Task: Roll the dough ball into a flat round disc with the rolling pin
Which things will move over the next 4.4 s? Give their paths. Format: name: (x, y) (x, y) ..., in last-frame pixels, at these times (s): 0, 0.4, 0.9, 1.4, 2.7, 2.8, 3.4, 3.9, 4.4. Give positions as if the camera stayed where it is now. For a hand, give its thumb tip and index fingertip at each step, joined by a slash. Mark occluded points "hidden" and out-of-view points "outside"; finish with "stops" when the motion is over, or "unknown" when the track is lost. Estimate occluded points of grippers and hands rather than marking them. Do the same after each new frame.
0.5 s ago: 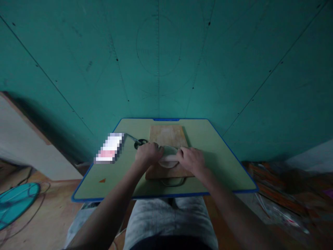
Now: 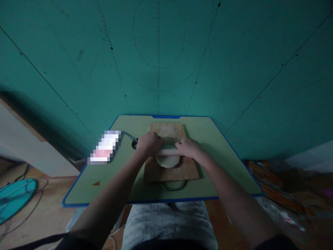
wooden rolling pin: (169, 152) (168, 153) (168, 157) (168, 151) (169, 164) (169, 161) (168, 153) (169, 163) (168, 151)
left hand: (159, 138)/(155, 141) (159, 140)/(154, 143) (154, 152)/(151, 154) (155, 139)/(151, 142) (159, 158)/(156, 157) (160, 154)/(155, 154) (158, 148)/(156, 150) (160, 155)/(154, 158) (159, 139)/(154, 141)
right hand: (176, 145)/(179, 149) (178, 144)/(179, 149) (179, 150)/(180, 153) (178, 137)/(179, 138) (179, 159)/(180, 157) (179, 155)/(181, 156) (179, 143)/(179, 149) (178, 156)/(182, 160) (176, 137)/(178, 138)

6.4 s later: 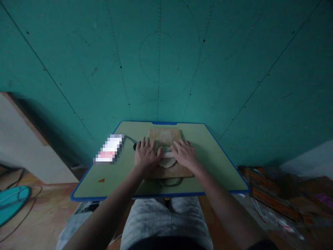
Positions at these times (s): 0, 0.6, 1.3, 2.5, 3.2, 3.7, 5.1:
left hand: (161, 149)/(155, 142) (160, 143)/(155, 141) (159, 150)/(154, 142) (159, 145)/(156, 145) (161, 146)/(158, 147) (161, 141)/(157, 139) (161, 149)/(159, 146)
right hand: (172, 147)/(173, 143) (170, 138)/(171, 139) (170, 150)/(173, 150) (172, 143)/(173, 144) (172, 144)/(171, 141) (171, 141)/(172, 138) (169, 149)/(171, 145)

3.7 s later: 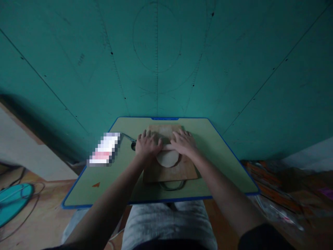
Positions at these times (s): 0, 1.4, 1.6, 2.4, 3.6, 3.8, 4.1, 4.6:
wooden rolling pin: (167, 147) (167, 151) (166, 154) (166, 146) (167, 147) (167, 149) (167, 160) (166, 149)
left hand: (161, 138)/(156, 135) (161, 147)/(159, 144) (161, 153)/(158, 145) (160, 139)/(159, 135) (160, 140)/(156, 132) (162, 145)/(158, 137) (167, 166)/(161, 151) (163, 140)/(161, 139)
right hand: (172, 138)/(173, 134) (170, 147)/(172, 142) (169, 154)/(173, 143) (168, 136)/(171, 129) (171, 138)/(170, 133) (171, 142)/(171, 138) (173, 163)/(175, 148) (171, 139)/(173, 132)

